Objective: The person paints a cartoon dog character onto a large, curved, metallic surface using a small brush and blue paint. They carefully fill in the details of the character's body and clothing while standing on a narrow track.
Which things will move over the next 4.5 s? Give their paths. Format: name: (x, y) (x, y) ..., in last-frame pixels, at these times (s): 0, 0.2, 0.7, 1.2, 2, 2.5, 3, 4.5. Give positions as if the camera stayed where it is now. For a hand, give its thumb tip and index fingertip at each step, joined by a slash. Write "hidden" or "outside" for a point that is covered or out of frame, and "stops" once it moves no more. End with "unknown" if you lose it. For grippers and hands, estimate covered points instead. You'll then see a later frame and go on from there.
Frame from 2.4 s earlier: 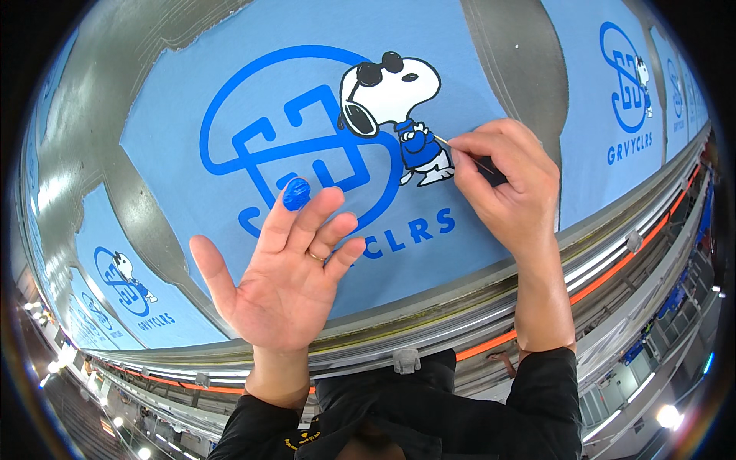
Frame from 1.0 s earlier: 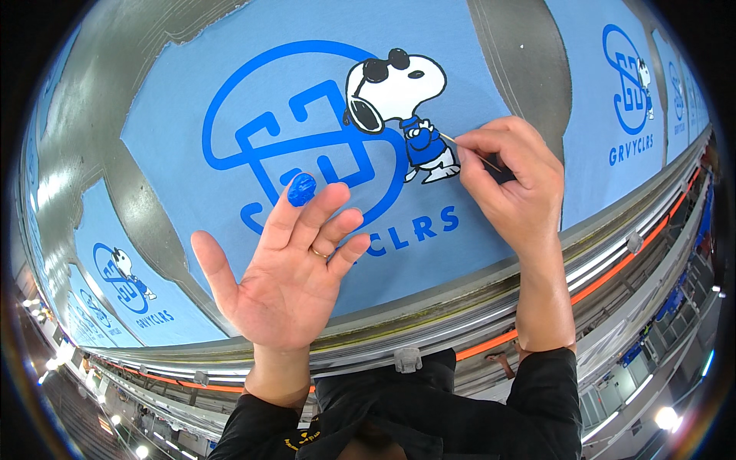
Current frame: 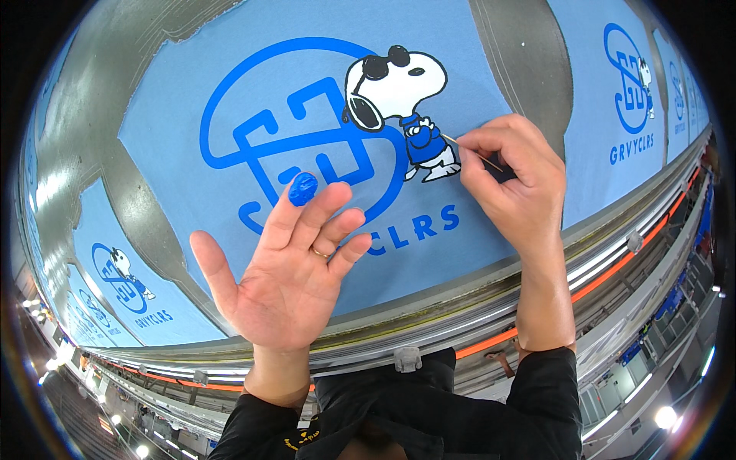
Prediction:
thin wooden toothpick: (471, 151) (472, 152) (431, 213) (423, 211) (459, 148) (457, 147) (458, 148) (424, 215)

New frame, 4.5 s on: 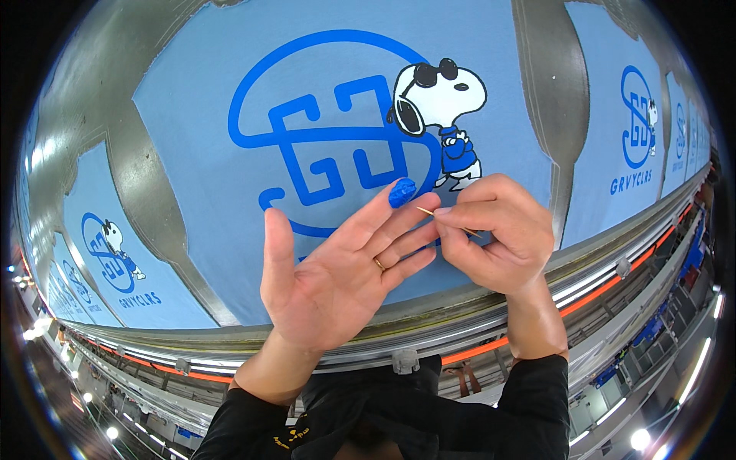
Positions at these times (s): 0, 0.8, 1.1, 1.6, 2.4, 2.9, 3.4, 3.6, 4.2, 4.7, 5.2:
thin wooden toothpick: (449, 222) (485, 190) (482, 164) (482, 163) (482, 160) (482, 158) (481, 158) (481, 157) (515, 182) (494, 178) (494, 176)
right hand: (446, 219)/(445, 209) (474, 191)/(478, 179) (479, 160)/(480, 151) (478, 159)/(478, 151) unknown

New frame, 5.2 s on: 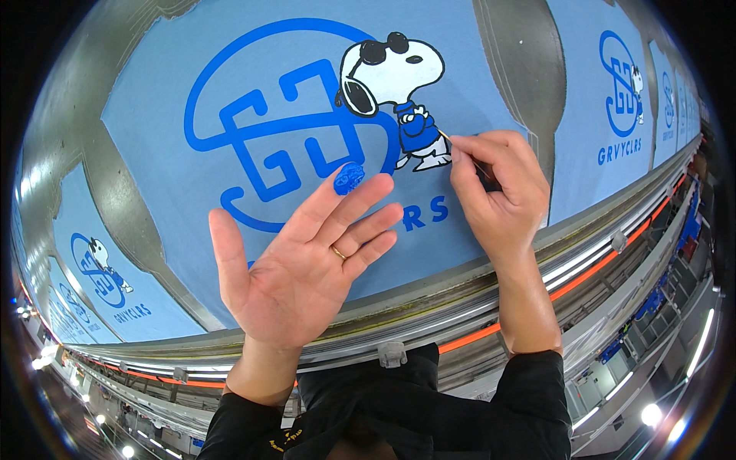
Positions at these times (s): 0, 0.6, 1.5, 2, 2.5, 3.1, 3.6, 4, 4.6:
thin wooden toothpick: (465, 153) (466, 153) (467, 155) (465, 137) (482, 120) (472, 126) (474, 128) (492, 124) hidden
right hand: (461, 154)/(461, 144) (462, 154)/(461, 143) (463, 155)/(463, 144) (465, 149)/(468, 136) (471, 137)/(480, 120) (464, 132)/(475, 119) (463, 131)/(474, 121) (484, 125)/(490, 114) (482, 112)/(471, 107)

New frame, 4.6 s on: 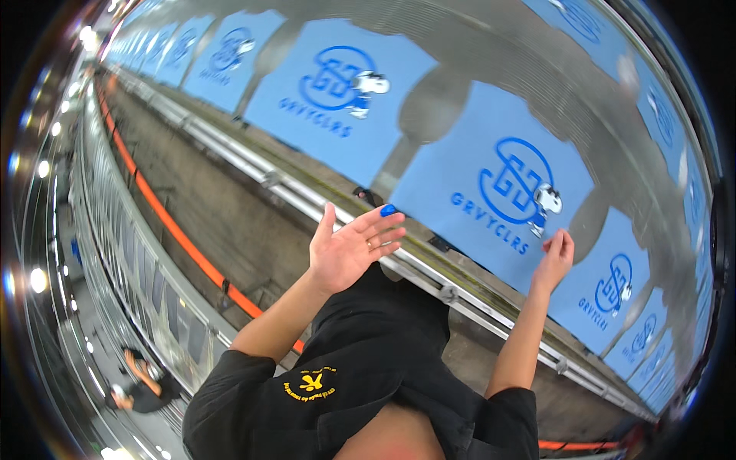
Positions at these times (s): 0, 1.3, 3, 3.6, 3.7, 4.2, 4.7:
left hand: (324, 204)/(390, 208) (77, 212)/(94, 172) (48, 178)/(48, 156) (102, 161)/(114, 155) (107, 172)/(120, 168) (123, 191)/(134, 185) (106, 158)/(114, 152)
right hand: (556, 232)/(552, 229) (402, 203)/(414, 210) (160, 94)/(162, 94) (152, 82)/(153, 82) (149, 83)/(150, 83) (136, 83)/(137, 84) (147, 74)/(149, 74)

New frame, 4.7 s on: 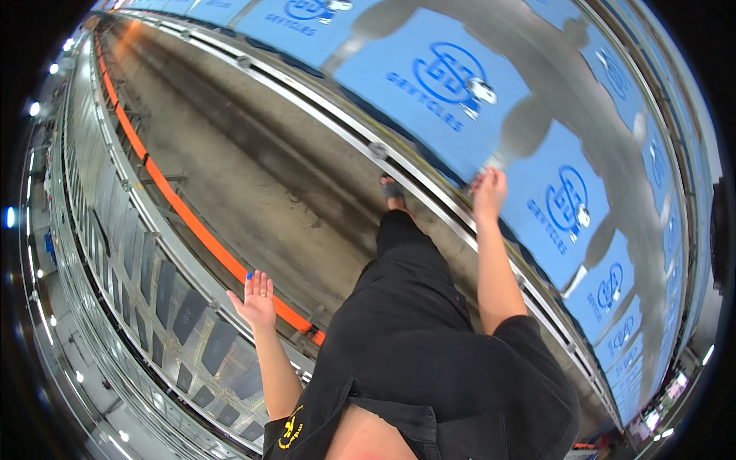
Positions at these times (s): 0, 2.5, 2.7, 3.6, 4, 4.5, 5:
left hand: (228, 293)/(251, 275) (85, 44)/(96, 33) unknown

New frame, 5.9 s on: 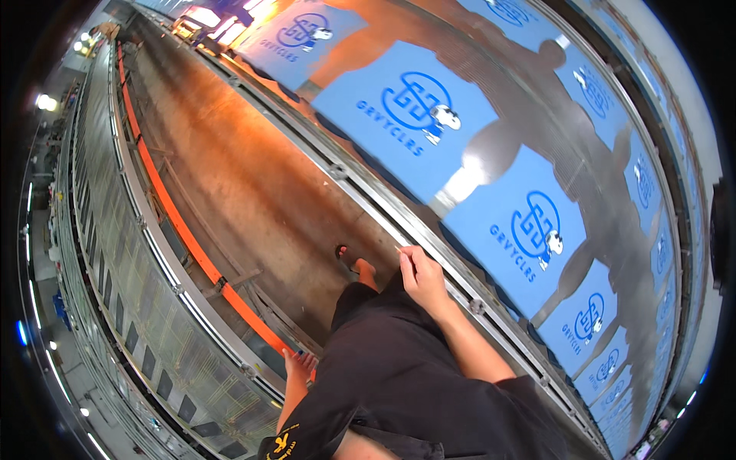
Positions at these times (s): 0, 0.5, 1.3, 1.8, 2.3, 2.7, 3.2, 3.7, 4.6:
thin wooden toothpick: (403, 251) (301, 182) (202, 86) (193, 69) (176, 49) (166, 38) (189, 34) hidden hidden
left hand: (277, 345)/(294, 347) (221, 273)/(241, 276) (183, 240)/(203, 247) (170, 177)/(183, 188) unknown
right hand: (403, 258)/(403, 252) (302, 187)/(300, 182) (201, 89)/(202, 88) (191, 72)/(191, 71) (177, 46)/(178, 45) (167, 38)/(167, 38) (188, 36)/(189, 35) (195, 54)/(197, 51) (271, 14)/(273, 14)

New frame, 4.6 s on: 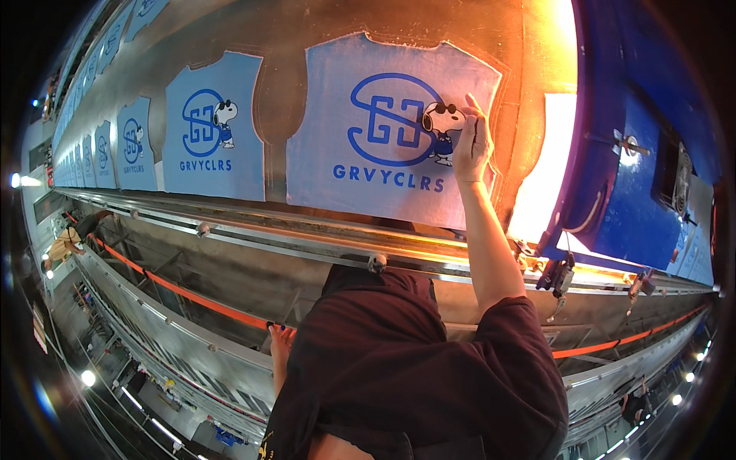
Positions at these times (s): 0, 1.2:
left hand: (262, 324)/(278, 322) (288, 324)/(304, 320)
right hand: (472, 118)/(464, 110) (336, 65)/(333, 61)

